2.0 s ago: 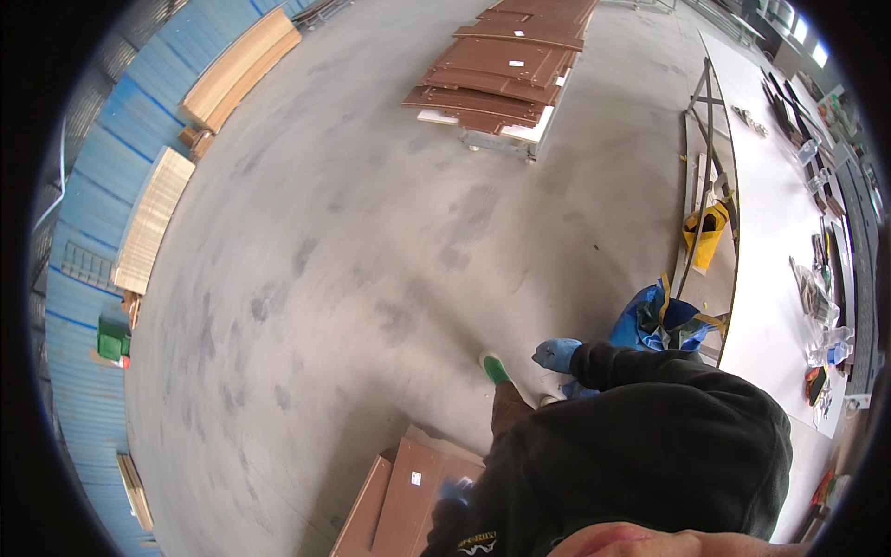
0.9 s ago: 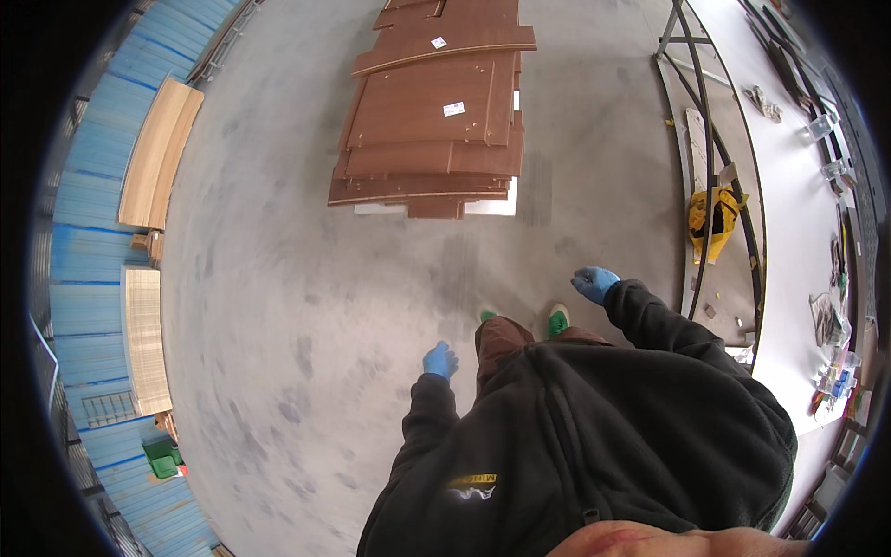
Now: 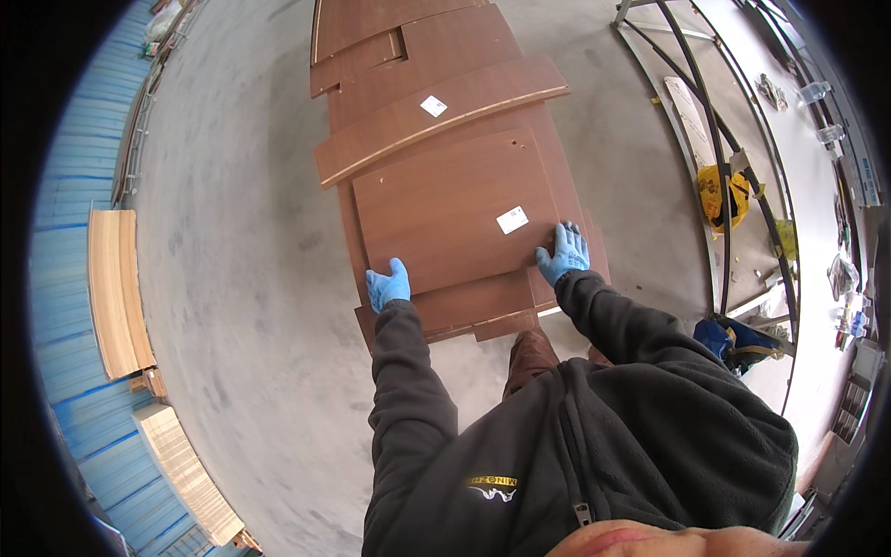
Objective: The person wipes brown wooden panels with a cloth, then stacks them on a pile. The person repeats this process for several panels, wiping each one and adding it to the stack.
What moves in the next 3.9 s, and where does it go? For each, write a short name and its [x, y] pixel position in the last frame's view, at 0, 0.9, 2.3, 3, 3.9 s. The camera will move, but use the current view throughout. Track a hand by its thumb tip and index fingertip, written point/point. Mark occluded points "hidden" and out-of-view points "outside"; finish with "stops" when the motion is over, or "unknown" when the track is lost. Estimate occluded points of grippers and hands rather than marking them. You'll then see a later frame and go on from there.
brown rectangular wooden panel: [457, 212] [509, 231] [808, 310] [793, 304] [800, 314]
beige wiping cloth: [840, 276] [840, 276] [840, 276] [834, 272] [804, 261]
left hand: [392, 259]/[367, 272] [398, 281]/[406, 286] [804, 243]/[791, 249] [792, 250]/[785, 255] [788, 255]/[774, 266]
right hand: [540, 248]/[562, 221] [616, 253]/[605, 263] [789, 379]/[778, 380] [839, 285]/[845, 290] [808, 279]/[817, 271]

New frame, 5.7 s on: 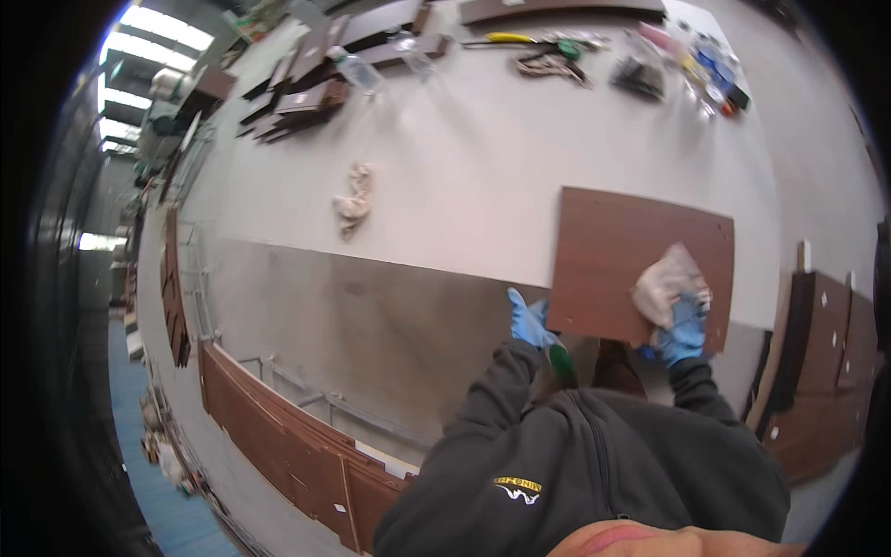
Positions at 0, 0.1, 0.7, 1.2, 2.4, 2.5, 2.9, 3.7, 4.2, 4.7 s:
brown rectangular wooden panel: [640, 267] [641, 267] [641, 270] [641, 272] [637, 276] [636, 276] [659, 280] [710, 254] [643, 223] [626, 257]
beige wiping cloth: [670, 285] [692, 287] [544, 249] [621, 223] [760, 287] [769, 284] [792, 281] [802, 190] [614, 216] [630, 145]
left hand: [508, 290]/[559, 293] [507, 292]/[559, 297] [531, 294]/[561, 294] [543, 295]/[557, 296] [550, 295]/[559, 298] [549, 297]/[558, 300] [557, 308]/[553, 285] [592, 297]/[609, 257] [532, 252]/[535, 242] [535, 285]/[540, 282]
right hand: [642, 329]/[645, 307] [690, 322]/[700, 300] [547, 279]/[543, 251] [632, 243]/[636, 220] [762, 293]/[769, 291] [773, 290]/[768, 291] [811, 292]/[803, 281] [788, 196]/[790, 189] [620, 271]/[618, 245] [624, 163]/[625, 146]

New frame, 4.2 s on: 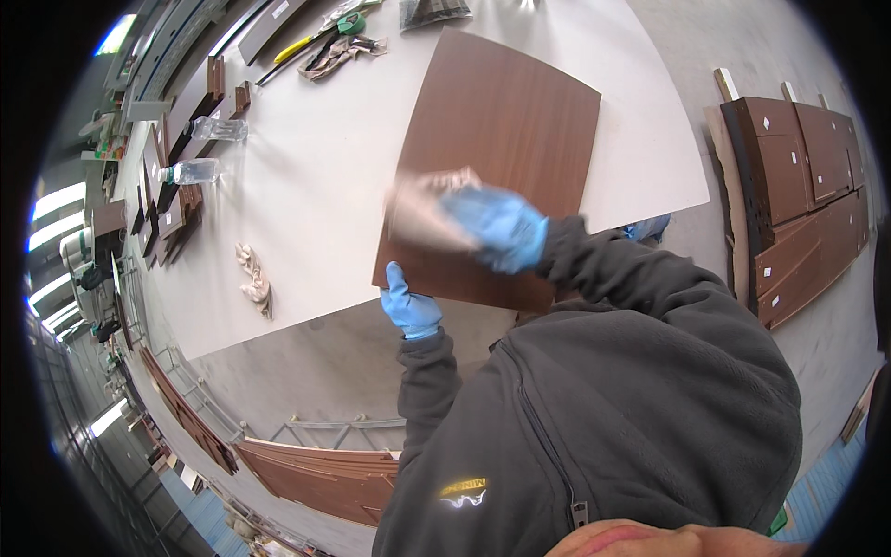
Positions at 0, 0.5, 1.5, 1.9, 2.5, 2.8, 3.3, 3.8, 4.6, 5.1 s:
brown rectangular wooden panel: [494, 167] [505, 198] [508, 193] [512, 189] [512, 178] [510, 188] [514, 185] [509, 185] [461, 194] [416, 209]
beige wiping cloth: [432, 209] [443, 90] [563, 162] [486, 188] [469, 275] [560, 155] [534, 264] [552, 73] [533, 127] [644, 100]
left hand: [390, 270]/[394, 251] [425, 278]/[434, 266] [412, 296]/[462, 268] [414, 299]/[463, 273] [417, 305]/[461, 271] [419, 291]/[469, 268] [427, 279]/[464, 264] [427, 281]/[459, 262] [393, 285]/[417, 272] [342, 290]/[361, 278]
right hand: [480, 245]/[460, 225] [453, 107]/[449, 87] [558, 184]/[563, 158] [507, 207]/[496, 186] [491, 298]/[464, 285] [557, 196]/[558, 159] [565, 297]/[540, 272] [559, 99]/[560, 74] [540, 162]/[532, 129] [641, 153]/[640, 136]

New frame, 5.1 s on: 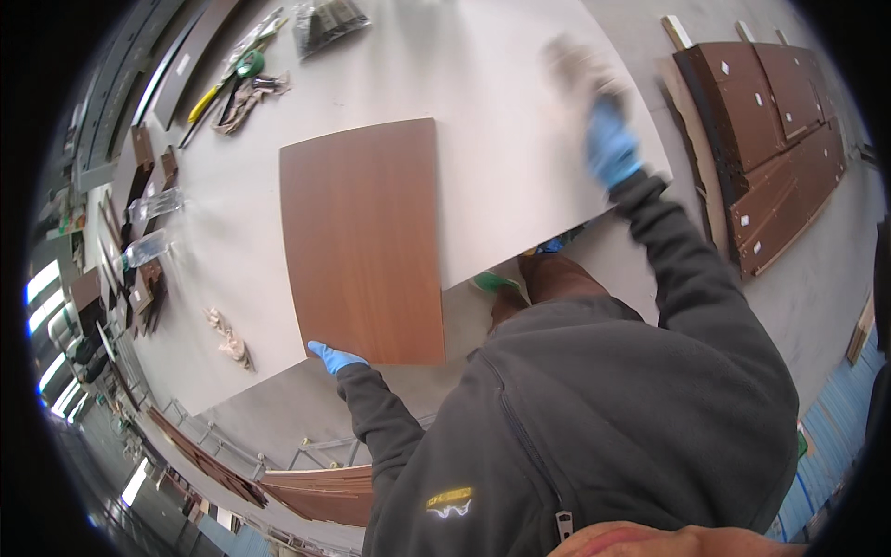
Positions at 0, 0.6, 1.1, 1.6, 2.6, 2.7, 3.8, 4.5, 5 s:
brown rectangular wooden panel: [362, 240] [358, 241] [327, 276] [315, 289] [247, 467] [251, 429] [208, 405] [175, 404] [169, 389]
beige wiping cloth: [582, 81] [633, 44] [288, 195] [422, 255] [443, 187] stops
left hand: [308, 341]/[325, 320] [290, 350]/[314, 324] [314, 346]/[340, 312] [329, 325]/[346, 304] [268, 454]/[263, 437] [269, 463]/[265, 447] [225, 431]/[225, 423] [198, 420]/[199, 411] [197, 407]/[209, 406]
right hand: [589, 137]/[584, 117] [643, 59]/[635, 59] [322, 225]/[300, 203] [459, 260]/[437, 249] [283, 264]/[287, 239] [262, 309]/[266, 294] [205, 350]/[199, 344] [178, 374]/[180, 372] [179, 376]/[186, 370]

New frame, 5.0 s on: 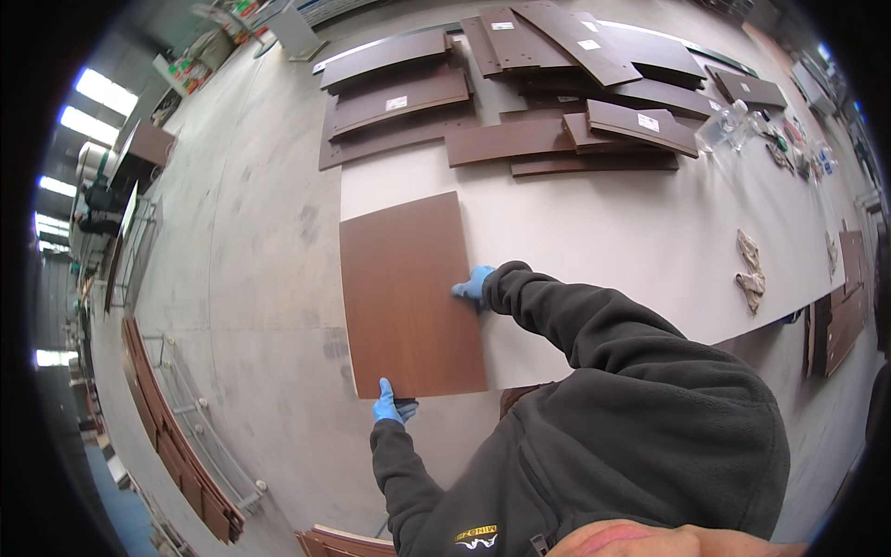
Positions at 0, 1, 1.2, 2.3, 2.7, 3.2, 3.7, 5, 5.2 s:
brown rectangular wooden panel: [411, 295] [430, 287] stops
long narrow brown panel: [576, 42] [573, 48] [575, 48] [481, 46] [406, 103] [402, 104] [420, 104] stops
short narrow brown panel: [510, 38] [510, 38] [510, 38] [363, 95] [334, 133] [372, 132] [402, 92] [421, 94] [421, 94]
wide brown panel with drilled holes: [643, 50] [643, 50] [643, 50] [643, 50] [643, 50] [643, 50] [550, 46] [643, 238] [690, 263]
left hand: [384, 376]/[402, 389] [467, 105]/[464, 114] [498, 72]/[492, 88] [385, 141]/[388, 145] [357, 181]/[361, 183] [387, 169]/[396, 170] [437, 106]/[449, 123] [578, 258]/[574, 238] [598, 295]/[592, 276]
right hand: [456, 290]/[472, 291] [621, 74]/[624, 86] [623, 74]/[620, 80] [555, 56]/[547, 60] [465, 76]/[460, 80] [465, 86]/[467, 85] [506, 69]/[499, 77] [686, 322]/[684, 315] [740, 290]/[753, 275]

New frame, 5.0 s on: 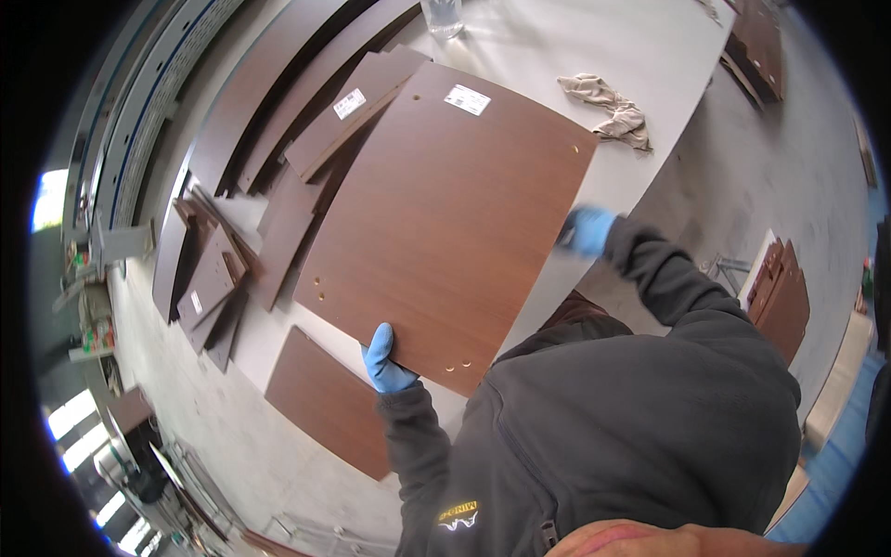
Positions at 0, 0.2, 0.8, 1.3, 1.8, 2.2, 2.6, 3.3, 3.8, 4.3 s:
crumpled beige rag: [607, 111] [607, 111] [638, 100] [502, 197] [510, 135] [566, 195] [522, 293] [587, 193] [586, 227] [553, 193]
wide brown panel with drilled holes: [445, 223] [478, 235] [511, 234] [519, 231] [514, 237] [515, 227] [514, 214] [504, 226] stops
left hand: [389, 330]/[379, 304] [437, 334]/[425, 311] [478, 312]/[460, 294] [450, 301]/[470, 290] [451, 296]/[468, 281] [448, 297]/[465, 284] stops
right hand: [562, 252]/[560, 238] [616, 140]/[618, 113] [637, 71]/[615, 70] [514, 189]/[509, 152] [493, 144]/[495, 120] [563, 191]/[558, 166] [535, 293]/[520, 278] [587, 187]/[586, 166] [595, 213]/[593, 199] [544, 182]/[542, 163]

